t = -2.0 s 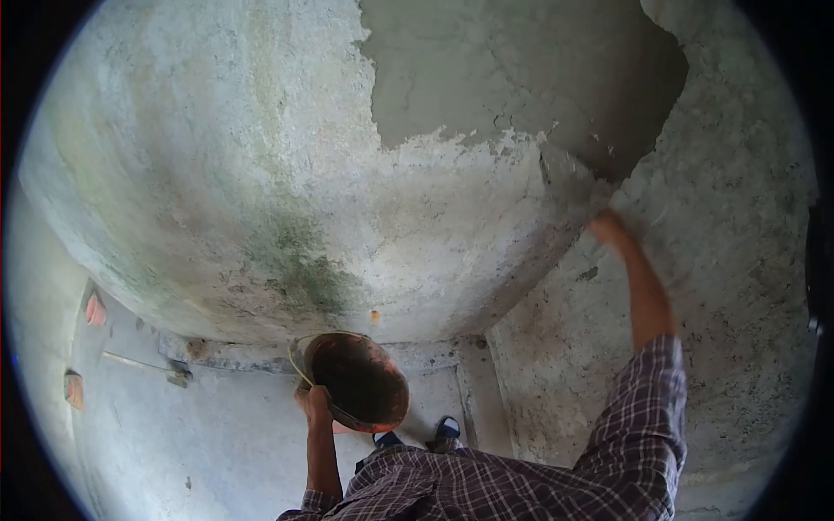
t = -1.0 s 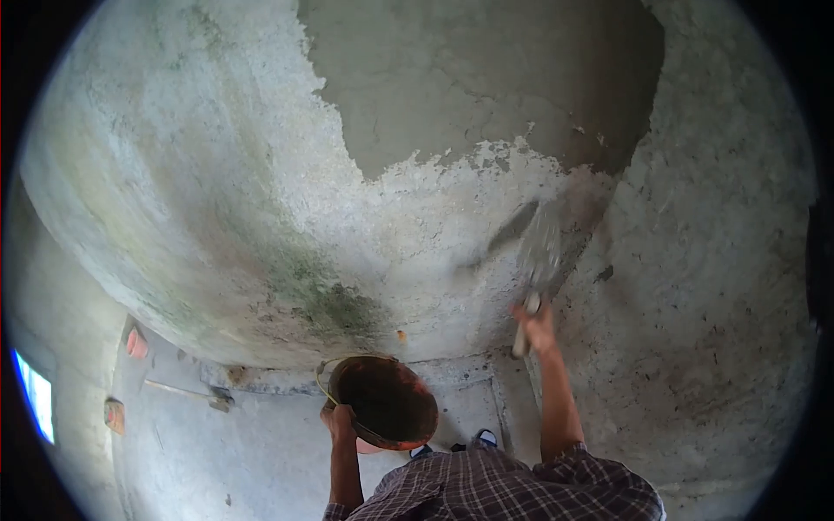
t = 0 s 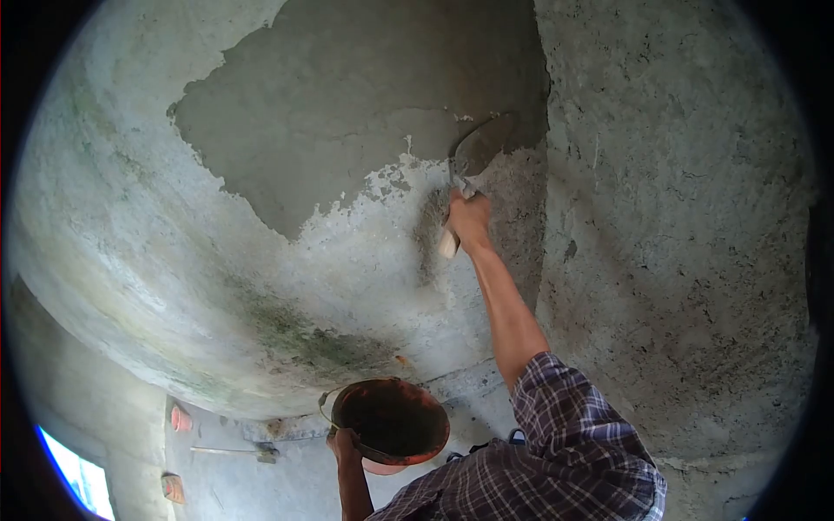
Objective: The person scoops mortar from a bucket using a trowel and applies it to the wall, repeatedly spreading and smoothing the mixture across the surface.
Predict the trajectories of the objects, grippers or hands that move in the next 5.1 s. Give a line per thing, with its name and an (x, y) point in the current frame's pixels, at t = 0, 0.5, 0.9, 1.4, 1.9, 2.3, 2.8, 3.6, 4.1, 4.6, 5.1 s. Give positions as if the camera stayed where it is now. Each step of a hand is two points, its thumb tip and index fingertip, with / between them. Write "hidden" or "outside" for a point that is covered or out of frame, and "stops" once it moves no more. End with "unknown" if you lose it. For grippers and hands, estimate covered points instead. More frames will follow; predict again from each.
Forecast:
orange mortar bucket: (390, 422) (407, 408) (420, 412) (415, 423) (419, 418) (405, 404) (423, 404) (431, 406) (422, 402) (433, 407) (432, 418)
pointed trowel with wooden handle: (477, 150) (461, 185) (455, 163) (457, 132) (455, 251) (446, 378) (434, 379) (407, 400) (410, 419) (437, 409) (537, 318)
left hand: (349, 434)/(346, 429) (366, 419)/(363, 413) (377, 423)/(376, 415) (378, 437)/(376, 427) (378, 424)/(376, 417) (372, 425)/(363, 400) (385, 425)/(373, 393) (392, 435)/(385, 406) (390, 435)/(379, 406) (398, 434)/(388, 405) (397, 437)/(388, 412)
right hand: (454, 191)/(453, 202) (477, 240)/(485, 236) (467, 211)/(478, 203) (476, 185)/(484, 174) (496, 290)/(499, 278) (499, 397)/(492, 377) (477, 405)/(465, 382) (461, 405)/(445, 392) (461, 437)/(449, 420) (489, 436)/(483, 416) (540, 369)/(542, 371)

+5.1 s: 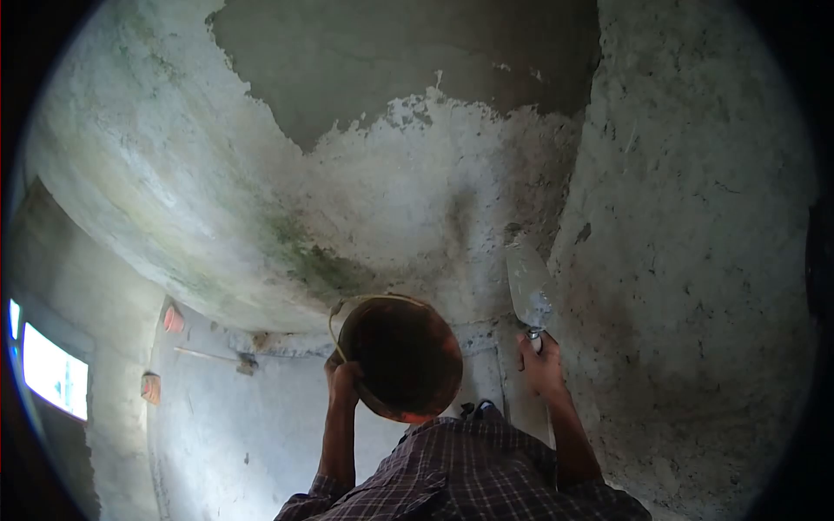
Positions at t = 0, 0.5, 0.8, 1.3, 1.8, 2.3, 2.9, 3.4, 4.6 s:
orange mortar bucket: (399, 358) (373, 366) (363, 374) (370, 361) (372, 361) (369, 357) (372, 357) (369, 366) (372, 365)
pointed trowel with wooden handle: (529, 287) (562, 164) (549, 112) (521, 173) (522, 101) (508, 112) (538, 148) (441, 118) (412, 119)
left hand: (359, 368)/(359, 341) (331, 375)/(331, 357) (321, 385)/(318, 365) (330, 369)/(328, 356) (329, 366)/(329, 351) (326, 364)/(324, 349) (328, 365)/(328, 351) (327, 373)/(326, 359) (331, 373)/(330, 356)
right hand: (517, 341)/(519, 344) (544, 221)/(551, 206) (539, 176)/(552, 158) (521, 227)/(536, 212) (504, 145)/(515, 146) (506, 167)/(515, 163) (531, 200)/(540, 194) (445, 167)/(455, 165) (438, 165)/(445, 157)

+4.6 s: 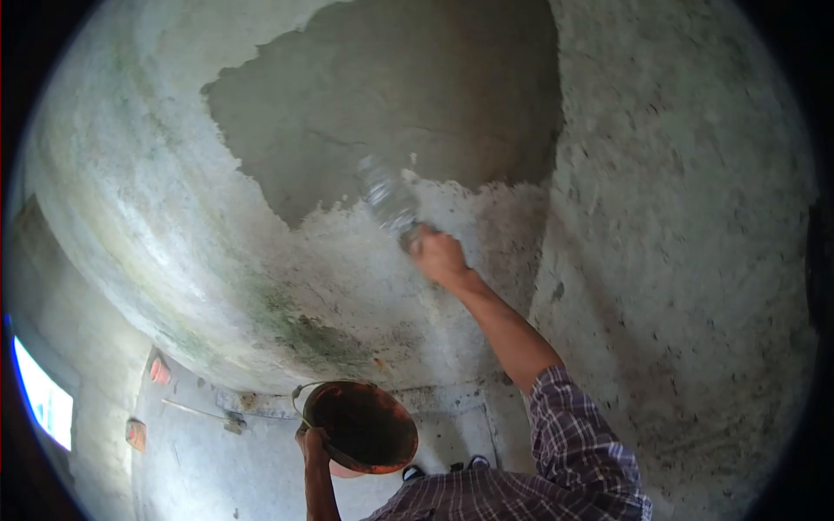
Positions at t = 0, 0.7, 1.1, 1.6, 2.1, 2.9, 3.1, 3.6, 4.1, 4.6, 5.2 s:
orange mortar bucket: (360, 427) (361, 415) (363, 417) (367, 407) (372, 418) (355, 424) (356, 424) (336, 425) (316, 422) (338, 415) (360, 419)
pointed trowel with wooden handle: (390, 199) (393, 210) (524, 115) (505, 154) (502, 191) (483, 162) (400, 230) (437, 120) (416, 105) (358, 160) (386, 141)
left hand: (321, 435)/(319, 419) (321, 423)/(321, 406) (322, 423)/(321, 409) (326, 417)/(324, 404) (334, 423)/(334, 408) (318, 430)/(317, 414) (322, 431)/(322, 415) (304, 430)/(301, 415) (290, 428)/(289, 414) (310, 414)/(313, 403) (338, 422)/(339, 407)
right hand: (414, 244)/(421, 234) (424, 253)/(429, 243) (523, 154)/(522, 157) (516, 197)/(519, 203) (509, 232)/(512, 240) (487, 202)/(490, 211) (432, 252)/(440, 258) (432, 159)/(439, 168) (412, 148)/(422, 153) (375, 194)/(389, 204) (414, 159)/(433, 159)

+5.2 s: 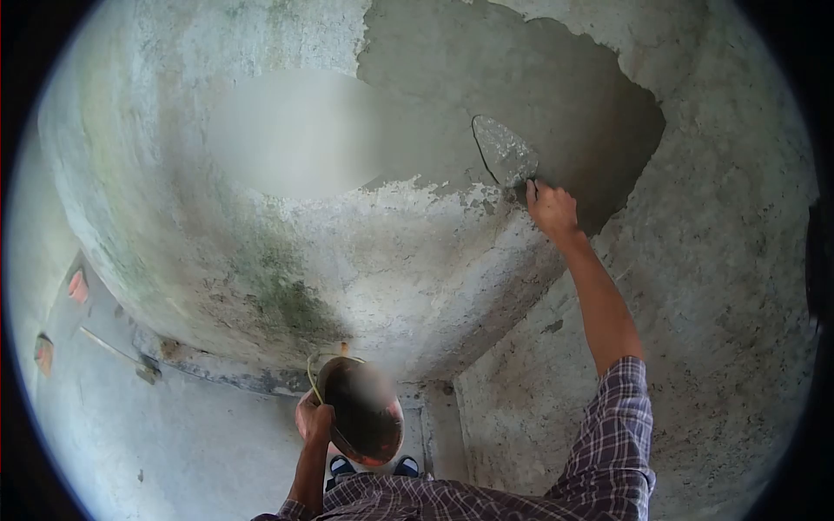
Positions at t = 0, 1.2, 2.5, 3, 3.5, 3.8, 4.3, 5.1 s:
orange mortar bucket: (354, 412) (355, 417) (470, 377) (469, 372) (477, 368) (470, 360) (467, 370) (406, 381)
pointed trowel with wooden handle: (507, 154) (447, 377) (488, 380) (453, 352) (478, 336) (447, 347) (425, 394) (503, 339)
left hand: (330, 412)/(329, 395) (347, 415)/(343, 390) (429, 368)/(434, 349) (431, 352)/(439, 328) (442, 357)/(449, 317) (433, 365)/(436, 320) (432, 388)/(433, 339) (369, 387)/(364, 366)
right hand: (530, 185)/(538, 191) (463, 412)/(468, 407) (512, 442)/(509, 414) (513, 356)/(512, 344) (515, 332)/(516, 326) (481, 380)/(480, 374) (470, 420)/(461, 408) (534, 407)/(532, 390)

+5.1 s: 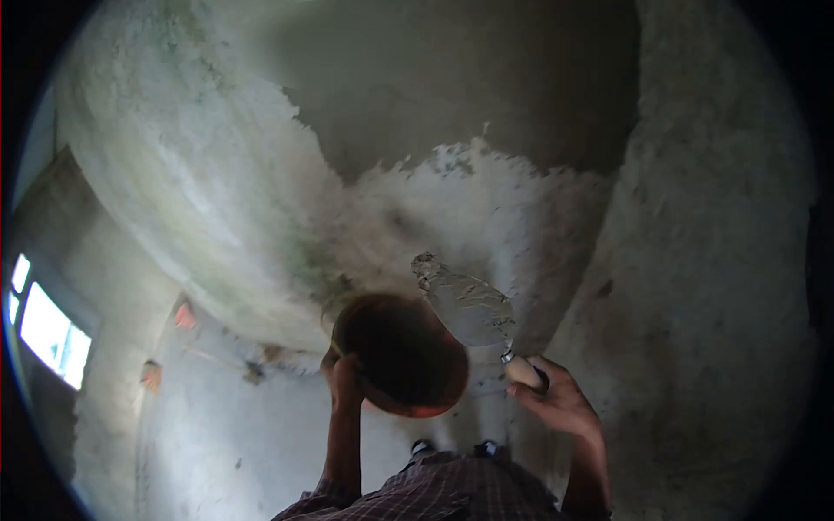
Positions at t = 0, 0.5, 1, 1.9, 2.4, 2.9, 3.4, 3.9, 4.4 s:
orange mortar bucket: (399, 354) (358, 412) (334, 391) (328, 390) (330, 381) (337, 384) (342, 385) (340, 390) (346, 393)
pointed trowel with wooden handle: (472, 307) (584, 270) (533, 212) (485, 205) (489, 162) (471, 201) (471, 231) (511, 153) (443, 165)
left hand: (357, 358)/(356, 340) (322, 412)/(319, 393) (303, 398)/(301, 393) (300, 392)/(301, 381) (301, 389)/(299, 381) (308, 388)/(309, 378) (312, 390)/(313, 379) (310, 395)/(309, 384) (316, 398)/(312, 390)
right hand: (512, 390)/(518, 370) (577, 346)/(583, 333) (525, 287)/(532, 274) (490, 269)/(501, 247) (472, 205)/(485, 209) (467, 241)/(464, 257) (478, 275)/(490, 275) (495, 195)/(514, 196) (451, 214)/(464, 214)

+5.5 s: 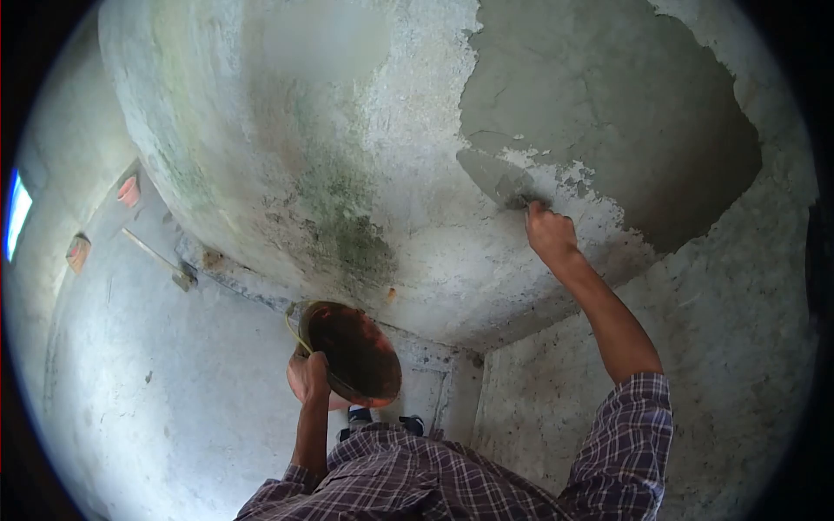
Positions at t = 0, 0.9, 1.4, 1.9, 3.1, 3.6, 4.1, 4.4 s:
orange mortar bucket: (348, 354) (339, 352) (353, 350) (385, 362) (436, 357) (433, 353) (435, 358) (440, 358)
pointed trowel with wooden handle: (499, 180) (474, 264) (506, 379) (652, 205) (570, 244) (626, 190) (633, 187) (567, 257)
left hand: (320, 363)/(315, 347) (310, 355)/(307, 337) (321, 347)/(318, 330) (346, 362)/(342, 348) (403, 359)/(402, 342) (406, 353)/(404, 339) (406, 357)/(404, 342) (412, 359)/(412, 341)
right hand: (536, 224)/(538, 214) (504, 295)/(508, 291) (504, 409)/(519, 403) (626, 245)/(618, 241) (591, 276)/(598, 271) (640, 232)/(644, 233) (646, 230)/(650, 228) (596, 274)/(604, 266)

